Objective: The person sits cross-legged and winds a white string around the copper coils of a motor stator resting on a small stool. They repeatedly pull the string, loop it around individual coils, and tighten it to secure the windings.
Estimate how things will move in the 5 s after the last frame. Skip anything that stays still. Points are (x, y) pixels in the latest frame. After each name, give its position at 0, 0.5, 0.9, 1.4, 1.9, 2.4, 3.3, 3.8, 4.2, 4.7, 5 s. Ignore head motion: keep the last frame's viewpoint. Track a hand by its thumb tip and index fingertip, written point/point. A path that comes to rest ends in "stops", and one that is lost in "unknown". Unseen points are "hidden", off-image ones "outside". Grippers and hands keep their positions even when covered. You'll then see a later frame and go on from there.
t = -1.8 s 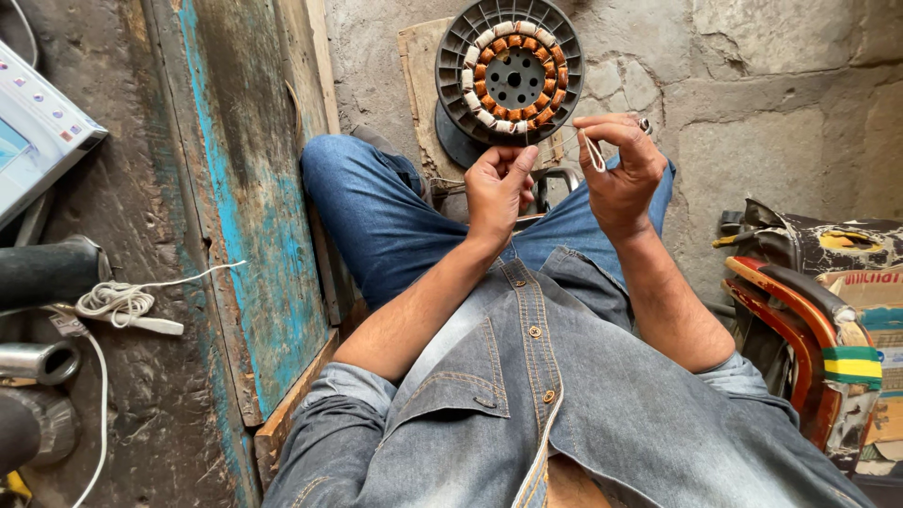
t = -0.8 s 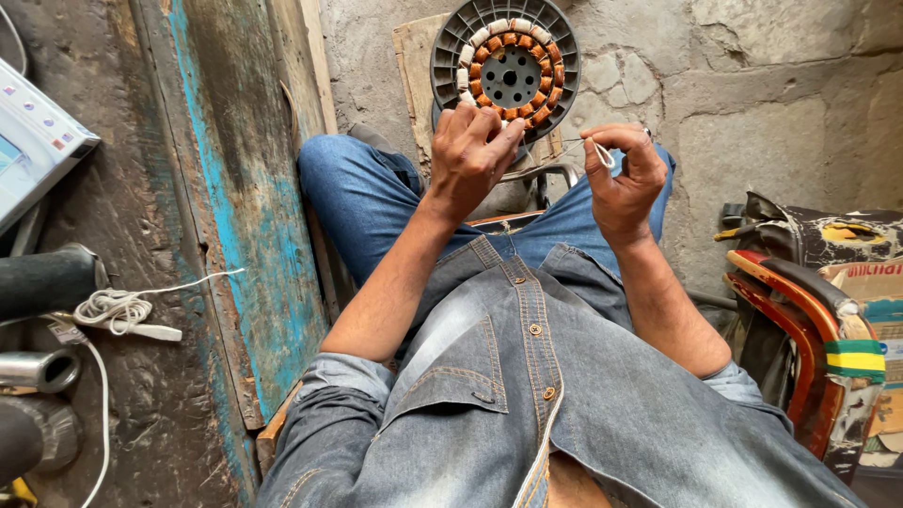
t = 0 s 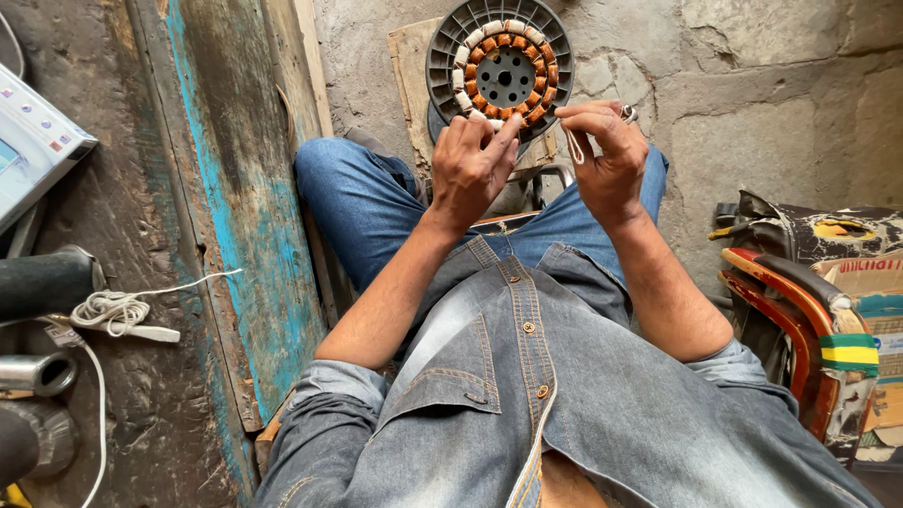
white string: (574, 147) (572, 109) (570, 116) (574, 101) (557, 89) (533, 74) (548, 89) (526, 82) (536, 91) (536, 96) (530, 145)
left hand: (514, 144)/(521, 112) (474, 135)/(466, 115) (496, 163)/(489, 141) (471, 189)/(461, 170) (479, 185)/(467, 169) (478, 184)/(466, 170) (478, 188)/(468, 182) (476, 181)/(472, 177) (519, 159)/(509, 139) (519, 157)/(527, 138) (520, 171)/(525, 152)
right hand: (564, 123)/(569, 123) (564, 98)/(559, 94) (543, 100)/(544, 99) (546, 97)/(546, 93) (539, 90)/(532, 87) (528, 85)/(515, 81) (527, 95)/(521, 90) (524, 101)/(534, 64) (535, 141)/(557, 128) (546, 132)/(552, 134) (504, 201)/(508, 201)

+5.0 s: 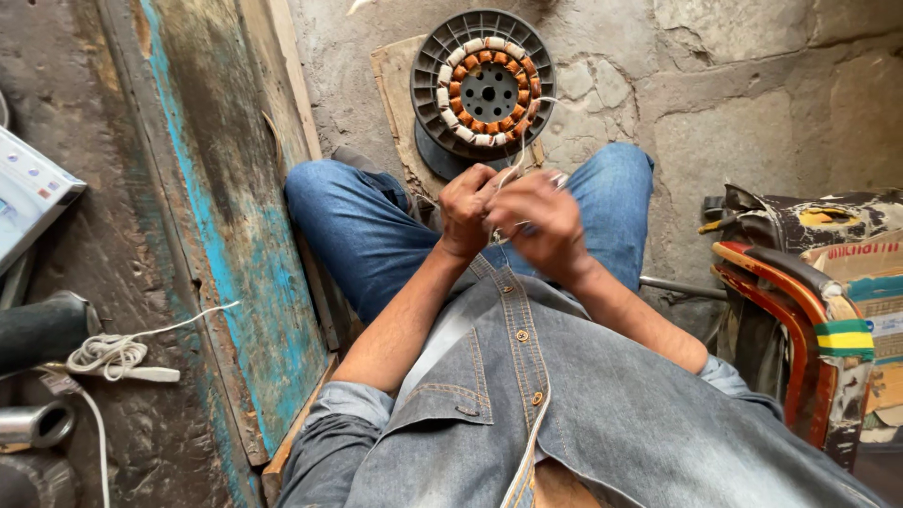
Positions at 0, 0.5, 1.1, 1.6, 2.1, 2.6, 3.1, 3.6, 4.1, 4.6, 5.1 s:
white string: (519, 155) (519, 141) (495, 149) (504, 139) (501, 137) (499, 127) (484, 135) (486, 139) (484, 137) (441, 150) (439, 107)
left hand: (511, 181)/(515, 163) (508, 185)/(507, 173) (499, 192)/(499, 179) (503, 191)/(502, 179) (493, 168)/(487, 163) (502, 148)/(499, 151) (473, 163)/(473, 164) (474, 163)/(475, 166) (480, 175)/(489, 192) (448, 177)/(459, 133) (383, 165)/(382, 52)
right hand: (498, 213)/(501, 213) (525, 160)/(532, 154) (501, 200)/(498, 189) (516, 162)/(505, 165) (501, 177)/(502, 180) (509, 174)/(508, 170) (517, 166)/(515, 163) (505, 171)/(504, 181) (520, 168)/(514, 180) (536, 191)/(534, 204) (671, 229)/(672, 237)

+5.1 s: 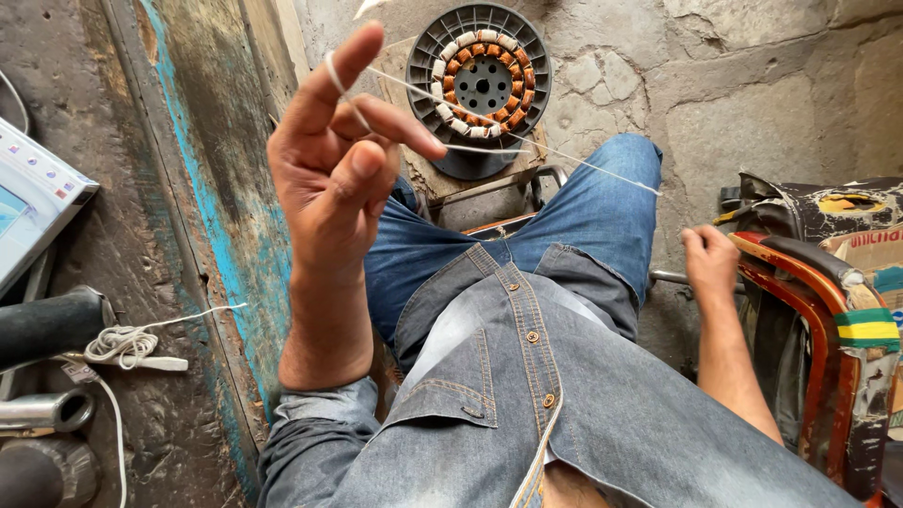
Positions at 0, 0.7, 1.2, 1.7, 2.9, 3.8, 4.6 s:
white string: (423, 96) (442, 98) (503, 132) (583, 187) (558, 175) stops
left hand: (368, 153)/(367, 44) (397, 172)/(372, 43) (460, 27)/outside (512, 62)/(516, 40) (500, 75)/(497, 69) (514, 134)/(510, 125) (509, 134)/(508, 123)
right hand: (682, 220)/(683, 228) (576, 169)/(583, 142) (606, 193)/(595, 208) (690, 237)/(696, 253) (583, 210)/(596, 238) (600, 210)/(610, 237) (606, 213)/(616, 240)

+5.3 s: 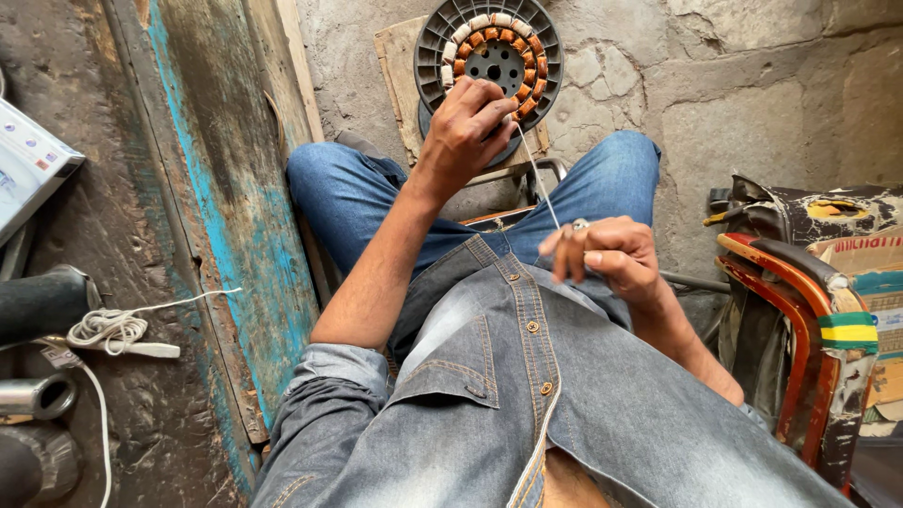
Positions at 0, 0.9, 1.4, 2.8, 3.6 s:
white string: (539, 178) (544, 177) (542, 183) (556, 189) (555, 185)
right hand: (594, 257)/(595, 277) (600, 218)/(600, 241) (610, 205)/(617, 232) (617, 210)/(628, 237) (610, 200)/(608, 221)

